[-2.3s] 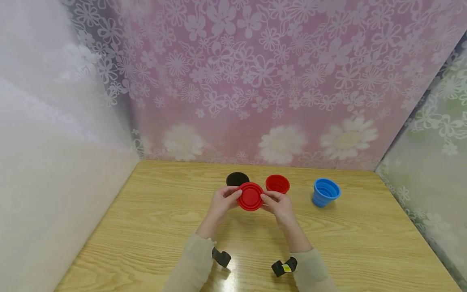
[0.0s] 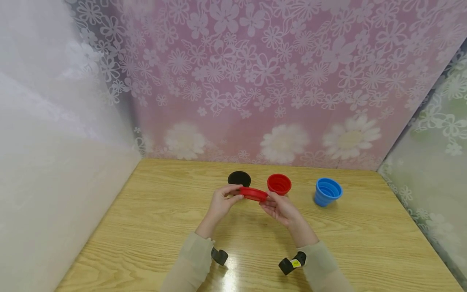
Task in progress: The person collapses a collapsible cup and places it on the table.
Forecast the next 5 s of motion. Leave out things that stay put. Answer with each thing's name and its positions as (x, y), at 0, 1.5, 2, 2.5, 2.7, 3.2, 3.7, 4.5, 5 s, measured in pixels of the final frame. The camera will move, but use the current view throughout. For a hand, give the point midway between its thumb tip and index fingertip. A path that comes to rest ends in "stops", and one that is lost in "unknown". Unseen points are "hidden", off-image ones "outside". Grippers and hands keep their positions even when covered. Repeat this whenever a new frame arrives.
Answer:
red collapsible cup: (253, 194) (254, 194) (252, 194) (240, 194) (232, 194) (213, 193) (204, 192) stops
left hand: (248, 191) (247, 192) (247, 195) (234, 194) (227, 195) (208, 193) (200, 191) stops
right hand: (269, 193) (270, 193) (269, 193) (257, 194) (250, 193) (230, 192) (219, 191) (216, 188) (214, 190)

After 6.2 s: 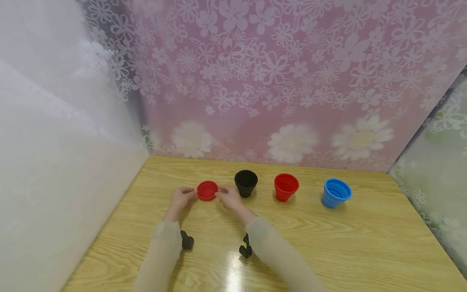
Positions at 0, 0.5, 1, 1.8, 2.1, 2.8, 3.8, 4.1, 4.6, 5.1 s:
black collapsible cup: (246, 182) (246, 182) (246, 182) (246, 182) (246, 182) (247, 183) (249, 188) (250, 189) (251, 193) (251, 201)
left hand: (201, 191) (210, 192) (224, 191) (239, 189) (241, 184) (245, 183) (245, 186) stops
right hand: (223, 190) (234, 193) (247, 197) (261, 192) (260, 186) (256, 183) (261, 185) (263, 186) (264, 186) (266, 189)

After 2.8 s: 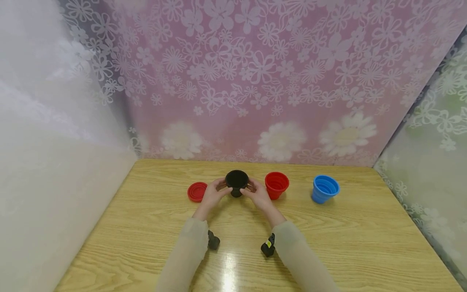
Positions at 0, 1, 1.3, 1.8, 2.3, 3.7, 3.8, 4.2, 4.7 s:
black collapsible cup: (236, 183) (239, 188) (240, 189) (241, 193) (241, 201) stops
left hand: (235, 183) (235, 185) (235, 185) (236, 185) (236, 188) (239, 190) stops
right hand: (247, 183) (252, 184) (253, 185) (255, 185) (256, 188) stops

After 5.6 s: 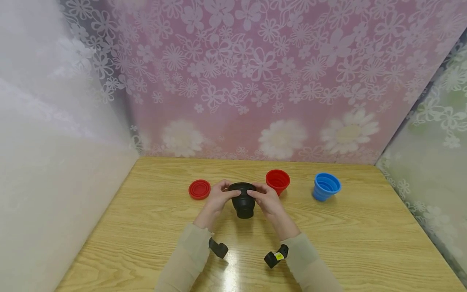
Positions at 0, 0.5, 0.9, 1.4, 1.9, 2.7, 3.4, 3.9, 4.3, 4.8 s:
black collapsible cup: (244, 200) (243, 199) (244, 198) (247, 195) (252, 191) (251, 184) (256, 184) (254, 184) stops
left hand: (242, 189) (243, 187) (243, 186) (247, 185) (248, 183) (248, 177) (252, 180) (251, 181) (248, 179) (246, 177)
right hand: (254, 188) (255, 187) (254, 187) (257, 187) (262, 184) (266, 180) stops

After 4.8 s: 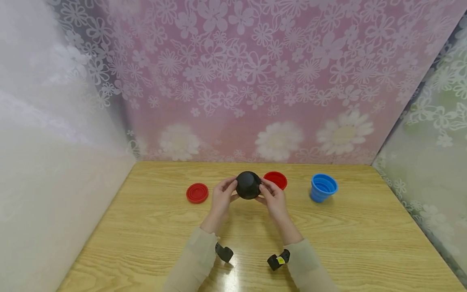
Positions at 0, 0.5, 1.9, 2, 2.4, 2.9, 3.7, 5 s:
black collapsible cup: (248, 185) (247, 198) (245, 185) (245, 187) (246, 197) (248, 195) (247, 200) (246, 200)
left hand: (243, 179) (243, 187) (238, 183) (240, 183) (245, 189) stops
right hand: (264, 182) (260, 189) (259, 183) (259, 184) (258, 188) (259, 184) (256, 186) (255, 187)

